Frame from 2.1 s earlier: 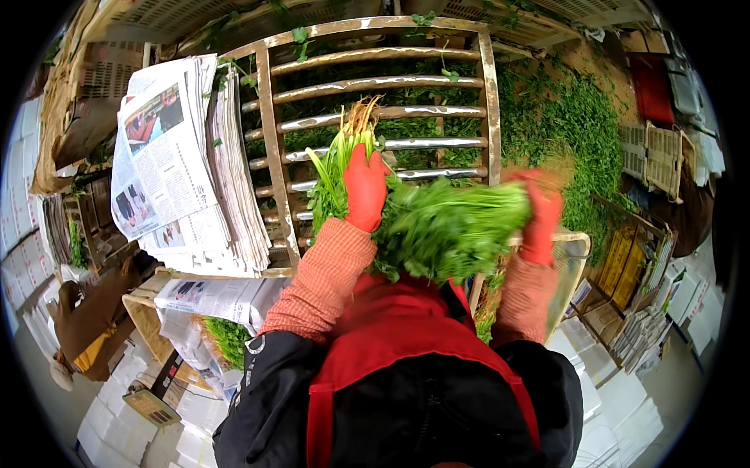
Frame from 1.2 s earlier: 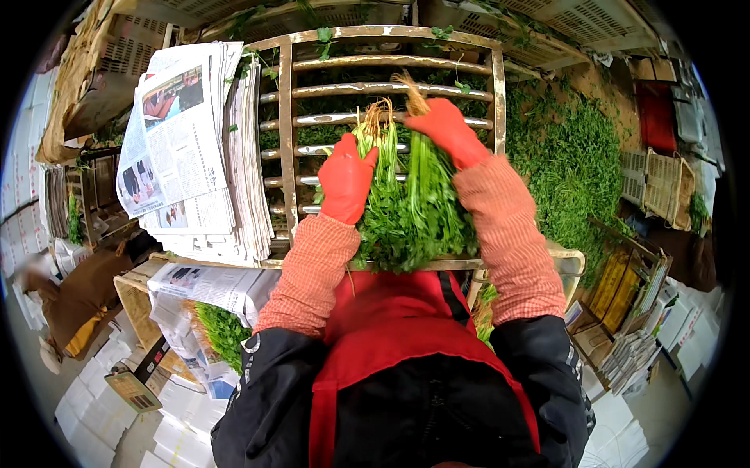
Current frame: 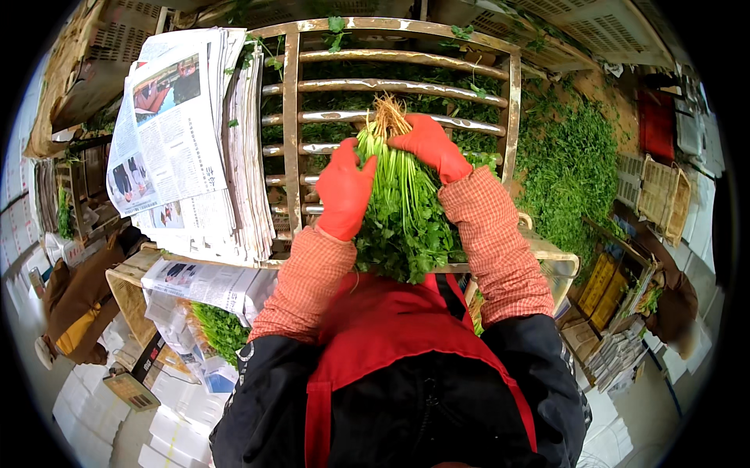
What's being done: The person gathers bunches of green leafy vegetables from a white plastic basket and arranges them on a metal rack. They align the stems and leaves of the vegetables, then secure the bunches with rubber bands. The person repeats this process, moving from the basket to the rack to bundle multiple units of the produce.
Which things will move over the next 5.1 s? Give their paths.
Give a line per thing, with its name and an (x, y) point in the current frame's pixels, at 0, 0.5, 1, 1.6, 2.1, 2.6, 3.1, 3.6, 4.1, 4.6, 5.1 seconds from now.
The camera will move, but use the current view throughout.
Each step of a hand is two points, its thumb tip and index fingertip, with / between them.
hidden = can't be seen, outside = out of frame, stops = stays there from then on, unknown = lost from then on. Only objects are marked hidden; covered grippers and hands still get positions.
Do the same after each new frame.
bunch of cilantro with roots: (401, 193) (405, 192) (397, 193) (401, 194) (394, 199) (396, 204) (404, 209) (420, 210) (614, 163) (459, 181) (464, 187)
loose leafy cilantro sprig: hidden hidden hidden hidden hidden hidden (367, 201) (355, 212) (314, 59) stops
left hand: (369, 160)/(354, 144) (391, 165)/(384, 151) (368, 146)/(358, 133) (374, 149)/(363, 138) (373, 150)/(374, 151) (381, 159)/(382, 154) (380, 175)/(376, 163) (354, 191)/(349, 187) (274, 47)/(238, 43) (360, 151)/(358, 142) (364, 53)/(357, 48)
right hand: (392, 138)/(395, 131) (396, 135)/(396, 126) (379, 133)/(386, 128) (402, 138)/(403, 131) (386, 142)/(380, 134) (383, 150)/(379, 140) (394, 149)/(388, 138) (441, 154)/(439, 141) (658, 173)/(659, 161) (441, 250)/(435, 238) (439, 254)/(434, 243)

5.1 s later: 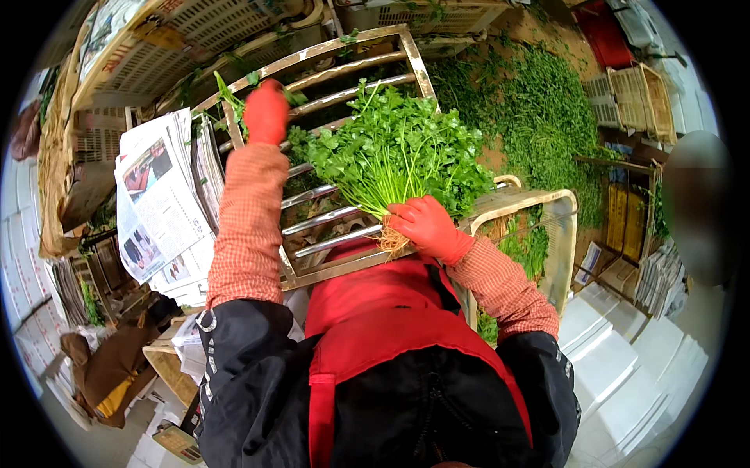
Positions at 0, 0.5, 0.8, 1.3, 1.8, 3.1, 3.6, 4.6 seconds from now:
left hand: (282, 91)/(278, 90) (341, 35)/(340, 36) (362, 68)/(339, 51) (347, 51)/(344, 45) (377, 131)/(367, 130) (394, 192)/(394, 188) (346, 74)/(340, 63) (400, 176)/(394, 178)
right hand: (401, 229)/(391, 220) (395, 234)/(385, 226) (393, 234)/(383, 226) (393, 239)/(384, 231) (392, 240)/(381, 232) stops

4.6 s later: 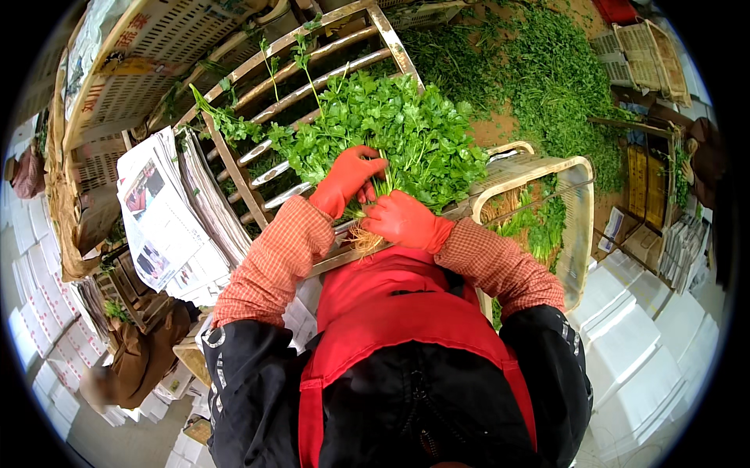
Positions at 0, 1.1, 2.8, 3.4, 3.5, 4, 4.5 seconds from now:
bunch of cilantro with roots: (384, 146) (380, 138) (567, 77) (514, 75) (507, 57) (550, 49) (541, 54)
loose leafy cilantro sprig: (229, 121) (229, 121) (239, 69) (282, 69) stops
left hand: (385, 161)/(381, 162) (356, 139)/(372, 150) (273, 67)/(255, 65) (398, 11)/outside (400, 47)/(417, 42) (322, 68)/(334, 69) (456, 126)/(460, 116)
right hand: (377, 229)/(367, 224) (379, 206)/(368, 194) (607, 51)/(597, 41) (624, 4)/outside unknown

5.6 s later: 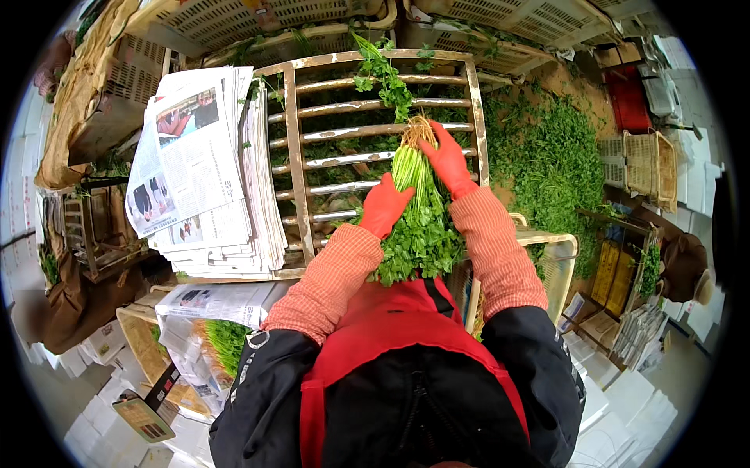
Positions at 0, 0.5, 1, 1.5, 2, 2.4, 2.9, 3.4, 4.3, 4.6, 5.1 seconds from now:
bunch of cilantro with roots: (415, 208) (422, 204) (432, 197) (432, 197) (405, 212) (323, 257) (262, 406) (267, 371) (250, 379) stops
left hand: (413, 191)/(392, 183) (411, 191)/(385, 181) (424, 190)/(389, 156) (427, 193)/(394, 151) (423, 178)/(401, 178) (340, 236)/(307, 238) (247, 414)/(249, 412) (261, 382)/(264, 376) (260, 379)/(246, 374) (265, 369)/(253, 367) (218, 376)/(215, 374)
right hand: (423, 142)/(431, 128) (460, 183)/(458, 172) (446, 237)/(447, 231) (527, 170)/(513, 153) (433, 177)/(432, 170) (341, 219)/(334, 203) (245, 407)/(250, 394) (253, 382)/(254, 367) (264, 396)/(249, 393) (317, 375)/(308, 366) (463, 330)/(464, 320)

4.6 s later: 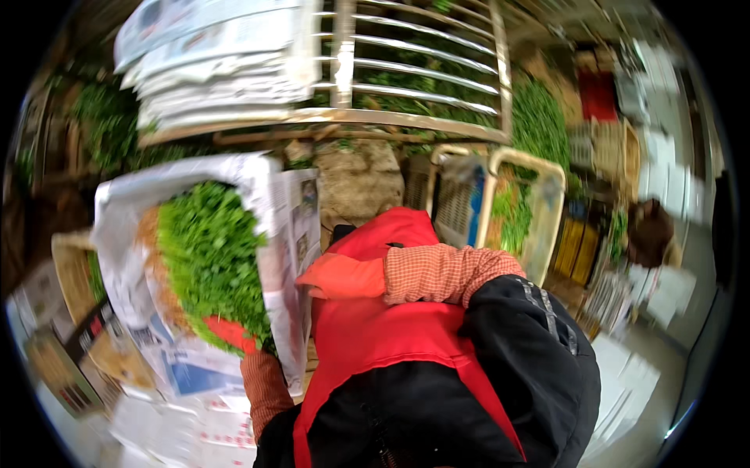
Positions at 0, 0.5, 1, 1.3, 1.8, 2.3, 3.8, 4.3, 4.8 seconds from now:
large bunch of cilantro with roots: hidden (486, 272) (486, 272) (486, 272) (486, 271) (480, 273) (497, 296) (495, 285) (500, 292)
left hand: (224, 312)/(208, 310) (162, 317)/(159, 316) (459, 234)/(467, 229) (450, 264)/(449, 263) (446, 261)/(442, 259) (459, 265)/(454, 259) (471, 258)/(462, 256) (484, 265)/(476, 271) (481, 249)/(480, 248)
right hand: (313, 292)/(300, 281) (475, 247)/(475, 237) (473, 258)/(484, 255) (469, 251)/(481, 250) (477, 260)/(481, 258) (464, 262)/(471, 258) (479, 302)/(487, 300) (481, 275)/(484, 272) (479, 290)/(484, 287)

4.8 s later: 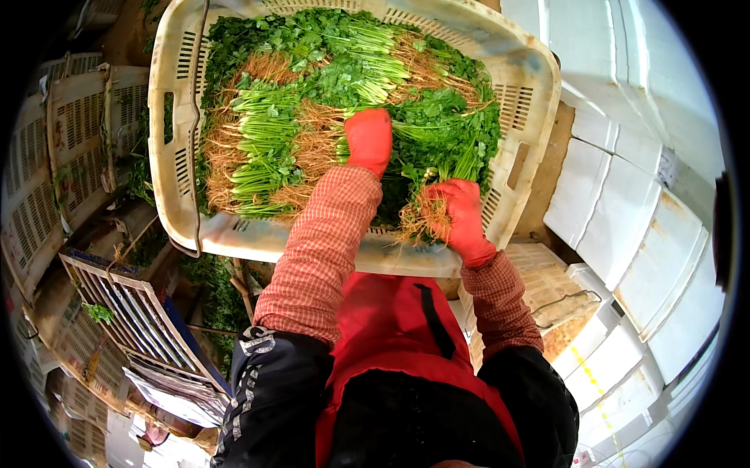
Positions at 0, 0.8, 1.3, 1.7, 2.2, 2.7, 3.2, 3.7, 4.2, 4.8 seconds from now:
large bunch of cilantro with roots: (445, 181) (449, 189) (553, 221) outside (138, 441) (145, 365) (138, 376) (145, 364) (137, 392) (136, 423)
left hand: (377, 122)/(375, 124) (389, 147)/(403, 142) (395, 161)/(392, 149) (247, 330)/(111, 241) (150, 396)/(141, 369) (162, 350)/(163, 338) (157, 357)/(157, 344) (140, 329)/(147, 328) (138, 350)/(129, 332) (126, 379)/(109, 353)
right hand: (425, 212)/(426, 195) (458, 203)/(463, 180) (657, 262)/(648, 239) outside/(301, 417) (96, 388)/(102, 385) (120, 299)/(118, 269) (124, 317)/(113, 287) (129, 312)/(123, 289) (127, 350)/(125, 333) (116, 374)/(114, 366)

